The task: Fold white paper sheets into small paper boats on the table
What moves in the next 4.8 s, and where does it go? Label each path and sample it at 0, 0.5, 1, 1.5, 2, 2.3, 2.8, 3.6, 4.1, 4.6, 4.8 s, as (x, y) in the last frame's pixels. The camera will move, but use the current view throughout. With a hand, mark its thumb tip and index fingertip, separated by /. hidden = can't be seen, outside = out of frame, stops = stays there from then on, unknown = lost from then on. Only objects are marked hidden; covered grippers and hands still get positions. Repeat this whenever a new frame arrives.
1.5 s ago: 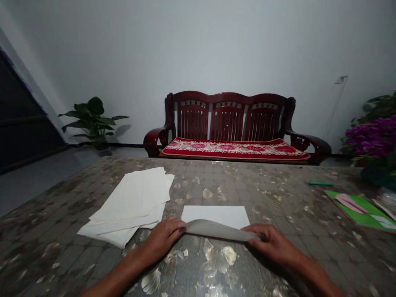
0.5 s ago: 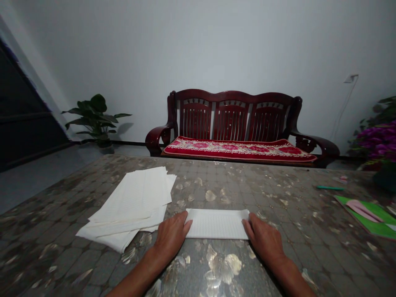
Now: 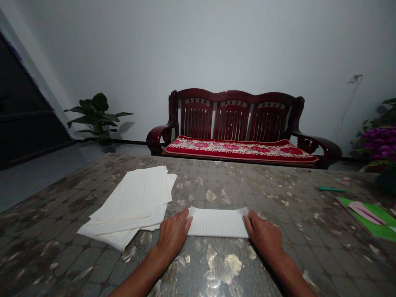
left hand: (188, 218)/(188, 215) (188, 218)/(188, 216) (187, 217)/(187, 216) (184, 217)/(183, 220) (183, 216)/(182, 221) (183, 216)/(182, 221) (183, 217)/(182, 221) (191, 216)/(193, 218) (220, 230)/(219, 215) (218, 237)/(219, 215) (217, 237)/(219, 215)
right hand: (246, 218)/(250, 223) (246, 218)/(249, 222) (245, 218)/(248, 223) (245, 218)/(249, 222) (249, 221)/(245, 213) (249, 223)/(244, 217) (252, 227)/(244, 219) (254, 229)/(244, 220) (253, 229)/(243, 220) (254, 228)/(245, 220) (250, 222)/(242, 211)

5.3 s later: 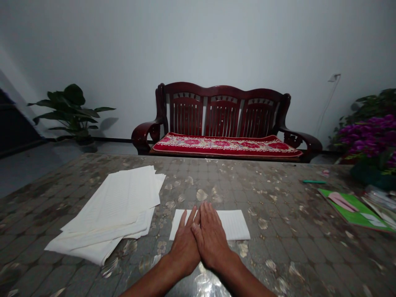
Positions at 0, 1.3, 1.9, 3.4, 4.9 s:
white lined paper sheet: (210, 224) (210, 226) (205, 218) (214, 228) (211, 198)
left hand: (207, 234)/(215, 214) (191, 208)/(193, 202) (206, 215)/(210, 201) (216, 219)/(215, 203) (190, 205)/(188, 213)
right hand: (192, 224)/(199, 206) (232, 232)/(222, 215) (223, 203)/(215, 189) (214, 209)/(213, 205) (228, 210)/(227, 217)

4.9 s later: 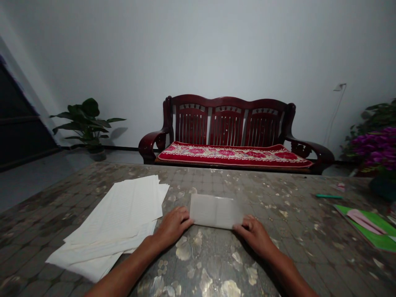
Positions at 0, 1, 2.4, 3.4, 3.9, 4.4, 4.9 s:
left hand: (193, 219)/(191, 228) (189, 219)/(189, 226) (189, 217)/(205, 202) (212, 219)/(213, 208) (212, 223)/(214, 206) (200, 223)/(201, 207) (196, 226)/(200, 215)
right hand: (234, 226)/(233, 234) (236, 218)/(237, 226) (234, 216)/(237, 225) (235, 216)/(238, 222) (208, 228)/(211, 209) (219, 234)/(221, 214) (234, 232)/(225, 219)

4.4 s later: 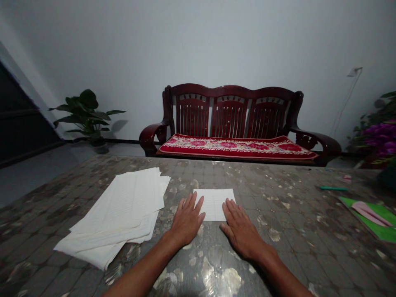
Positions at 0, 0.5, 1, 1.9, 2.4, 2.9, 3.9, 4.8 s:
white lined paper sheet: (214, 205) (214, 204) (215, 200) (209, 208) (210, 212) (209, 207) stops
left hand: (201, 214)/(202, 198) (197, 217)/(201, 206) (210, 217)/(214, 211) (203, 204)/(207, 207) (198, 223)/(201, 221) (199, 223)/(199, 225) stops
right hand: (220, 225)/(222, 205) (235, 222)/(226, 211) (229, 218)/(224, 212) (224, 222)/(212, 210) (226, 227)/(215, 214) (222, 223)/(219, 226) (219, 209)/(223, 218) (219, 212)/(222, 223)

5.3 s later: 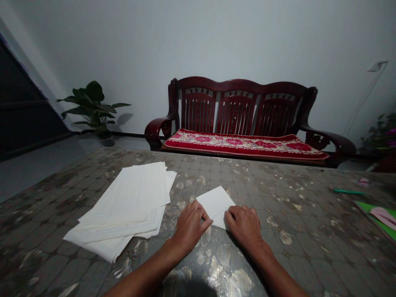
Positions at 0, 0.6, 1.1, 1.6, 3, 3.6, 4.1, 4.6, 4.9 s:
left hand: (208, 219)/(206, 223) (208, 218)/(207, 222) (207, 217)/(206, 221) (206, 217)/(207, 220) (219, 251)/(221, 225) (226, 254)/(220, 229) (203, 246)/(214, 230) (207, 224)/(211, 226) (212, 218)/(218, 219)
right hand: (230, 212)/(231, 222) (228, 212)/(230, 220) (228, 212)/(230, 219) (228, 212)/(230, 217) (223, 215)/(227, 198) (241, 227)/(230, 218) (233, 211)/(222, 202) (231, 215)/(223, 213) (235, 225)/(228, 221)

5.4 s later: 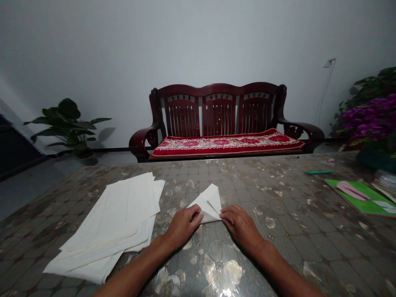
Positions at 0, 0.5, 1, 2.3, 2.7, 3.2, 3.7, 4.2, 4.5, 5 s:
left hand: (202, 215)/(199, 222) (201, 213)/(198, 219) (199, 210)/(198, 215) (201, 208)/(200, 210) (201, 204)/(200, 209) (201, 206)/(200, 210) (200, 205)/(200, 209) (200, 205)/(203, 200) (208, 209)/(213, 208) (210, 221)/(211, 205)
right hand: (223, 219)/(219, 219) (223, 219)/(221, 220) (224, 217)/(222, 220) (221, 223)/(212, 214) (222, 223)/(213, 215) (221, 223)/(212, 213) (221, 223)/(212, 214) (221, 223)/(211, 215) (221, 226)/(213, 215) (217, 240)/(214, 217)

